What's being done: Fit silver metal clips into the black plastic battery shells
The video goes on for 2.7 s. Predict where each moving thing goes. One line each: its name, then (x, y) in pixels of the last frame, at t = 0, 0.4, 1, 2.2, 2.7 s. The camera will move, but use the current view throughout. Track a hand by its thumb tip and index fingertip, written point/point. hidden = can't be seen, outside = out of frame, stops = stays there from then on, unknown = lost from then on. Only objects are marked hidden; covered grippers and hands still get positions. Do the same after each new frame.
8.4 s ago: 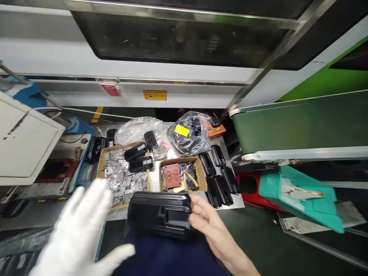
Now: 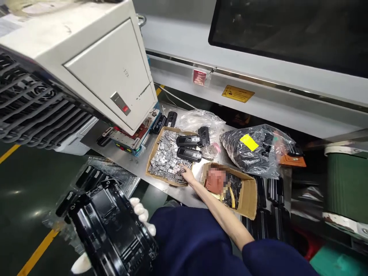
black plastic battery shell: hidden (162, 206) hidden (220, 199) (208, 195)
silver metal clip: hidden (200, 204) outside hidden (222, 202)
right hand: (176, 167)/(177, 168) (201, 199)/(198, 197) outside (239, 208)/(228, 207) (229, 204)/(221, 189)

